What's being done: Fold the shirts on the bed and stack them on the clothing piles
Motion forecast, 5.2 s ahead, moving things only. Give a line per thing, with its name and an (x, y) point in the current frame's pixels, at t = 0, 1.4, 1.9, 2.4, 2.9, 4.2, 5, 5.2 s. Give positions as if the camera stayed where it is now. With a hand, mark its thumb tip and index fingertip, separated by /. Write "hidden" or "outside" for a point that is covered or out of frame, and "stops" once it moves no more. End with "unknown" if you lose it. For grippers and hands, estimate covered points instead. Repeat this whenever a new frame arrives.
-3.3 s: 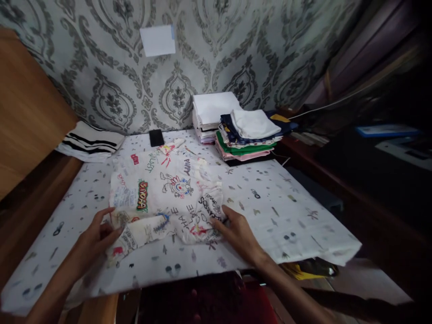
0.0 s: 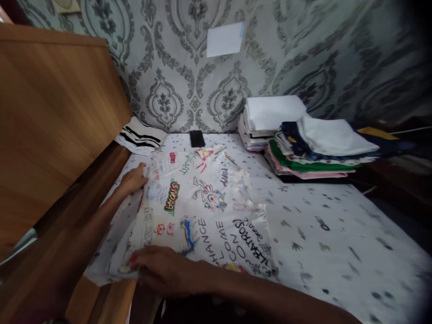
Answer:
white T-shirt with colorful doodles: (196, 214) (204, 213) (208, 216) (209, 216) (203, 214) (198, 211) stops
left hand: (149, 180)/(149, 167) (266, 215)/(265, 202) (266, 210)/(266, 200) (264, 214)/(267, 204) (221, 166)/(224, 164) (211, 155)/(214, 152) (155, 167)/(159, 166) (152, 178)/(157, 176)
right hand: (141, 279)/(130, 276) (279, 271)/(287, 281) (295, 312)/outside (300, 275)/(288, 263) (228, 180)/(227, 176) (221, 151)/(217, 147) (234, 163)/(228, 163) (234, 187)/(227, 187)

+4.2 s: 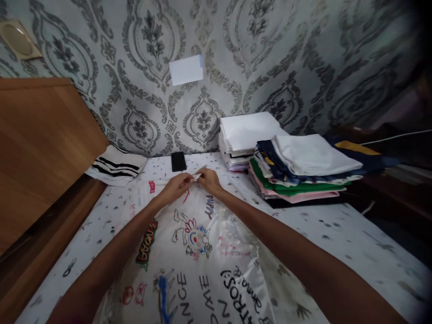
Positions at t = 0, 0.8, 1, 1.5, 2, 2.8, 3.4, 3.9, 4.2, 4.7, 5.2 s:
white T-shirt with colorful doodles: (175, 257) (172, 263) (172, 266) (173, 265) (171, 270) (170, 261) (172, 260) (172, 260) (173, 265) stops
left hand: (186, 184)/(191, 179) (122, 205)/(129, 202) (118, 220)/(127, 215) (120, 224)/(127, 219) (120, 214)/(121, 220) (144, 233)/(147, 224) (140, 224)/(144, 213) (140, 216)/(143, 210) (129, 220)/(125, 207) (119, 225)/(124, 216) (116, 226)/(123, 222)
right hand: (199, 177)/(195, 172) (208, 194)/(203, 194) (210, 224)/(204, 223) (221, 193)/(224, 202) (188, 210)/(188, 206) (140, 216)/(134, 214) (144, 205)/(139, 202) (139, 212)/(133, 210) (135, 221)/(132, 218) (220, 192)/(221, 196) (218, 191)/(218, 194)

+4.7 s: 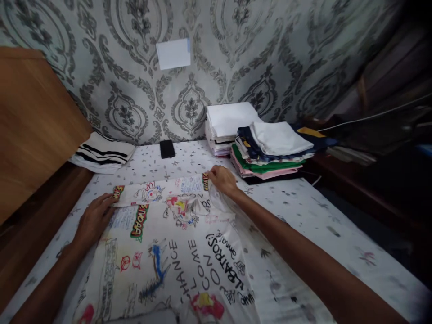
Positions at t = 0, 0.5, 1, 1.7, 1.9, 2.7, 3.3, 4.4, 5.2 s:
white T-shirt with colorful doodles: (167, 236) (166, 237) (164, 237) (167, 244) (167, 242) (168, 245) (166, 245) (168, 245) (168, 240)
left hand: (112, 207)/(116, 201) (110, 208)/(116, 205) (121, 188)/(123, 182) (182, 213)/(180, 202) (181, 207)/(183, 201) (169, 224)/(171, 213) (164, 215)/(170, 210) (198, 224)/(199, 227) (196, 217)/(205, 215)
right hand: (206, 173)/(207, 177) (205, 173)/(205, 177) (187, 178)/(184, 173) (195, 188)/(193, 186) (190, 213)/(190, 192) (210, 222)/(200, 216) (215, 208)/(209, 209) (205, 177)/(205, 177) (214, 172)/(208, 167)

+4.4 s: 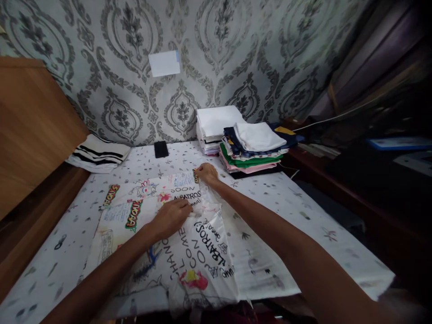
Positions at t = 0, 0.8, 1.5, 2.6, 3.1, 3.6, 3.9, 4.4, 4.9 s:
left hand: (188, 211)/(190, 214) (187, 206)/(195, 204) (155, 188)/(153, 179) (114, 236)/(120, 219) (142, 267)/(151, 249) (229, 306)/(232, 272) (223, 281)/(224, 257) (205, 209)/(210, 206) outside
right hand: (197, 172)/(197, 172) (204, 167)/(199, 163) (180, 181)/(182, 173) (203, 216)/(196, 205) (236, 296)/(224, 266) (215, 226)/(211, 226) (221, 222)/(216, 219) (220, 240)/(221, 235) (226, 230)/(219, 228)

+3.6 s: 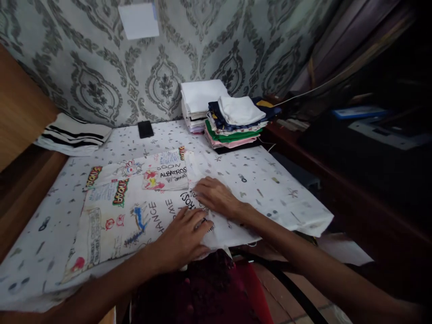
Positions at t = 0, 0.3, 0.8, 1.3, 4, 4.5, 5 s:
white T-shirt with colorful doodles: (147, 205) (148, 202) (149, 203) (153, 204) (147, 181) stops
left hand: (209, 251)/(213, 228) (205, 235)/(207, 217) (190, 181)/(195, 178) (212, 279)/(225, 263) (92, 196)/(84, 193) (87, 196)/(83, 194) (88, 193)/(86, 193)
right hand: (199, 194)/(196, 194) (205, 191)/(201, 189) (203, 205)/(205, 201) (208, 195)/(202, 194) (206, 183)/(201, 177) stops

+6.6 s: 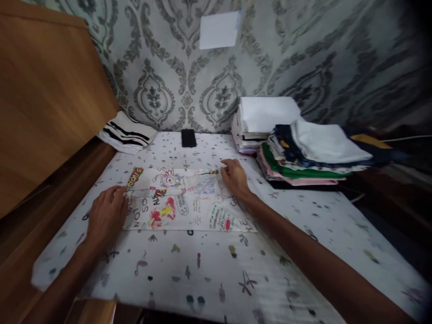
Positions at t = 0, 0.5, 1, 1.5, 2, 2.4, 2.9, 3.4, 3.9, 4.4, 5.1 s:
white T-shirt with colorful doodles: (184, 200) (189, 201) (189, 205) (189, 204) (191, 203) (194, 204) (197, 205) (195, 202) (185, 200) (181, 197) (179, 201)
left hand: (129, 199)/(130, 189) (200, 185)/(206, 180) (205, 179)/(213, 173) (207, 171)/(205, 171) (220, 170)/(227, 169) (222, 171)/(223, 172) (227, 184)/(231, 181) (223, 188)/(229, 186) (216, 194)/(216, 181) (133, 174)/(136, 168) (136, 182)/(136, 184)
right hand: (223, 168)/(220, 163) (251, 222)/(252, 226) (259, 230)/(262, 236) (263, 231)/(261, 233) (265, 230)/(264, 235) (267, 231)/(267, 238) (263, 234)/(265, 236) (271, 238)/(268, 239) (216, 180)/(211, 177) (186, 194)/(183, 189) (112, 232)/(117, 230)

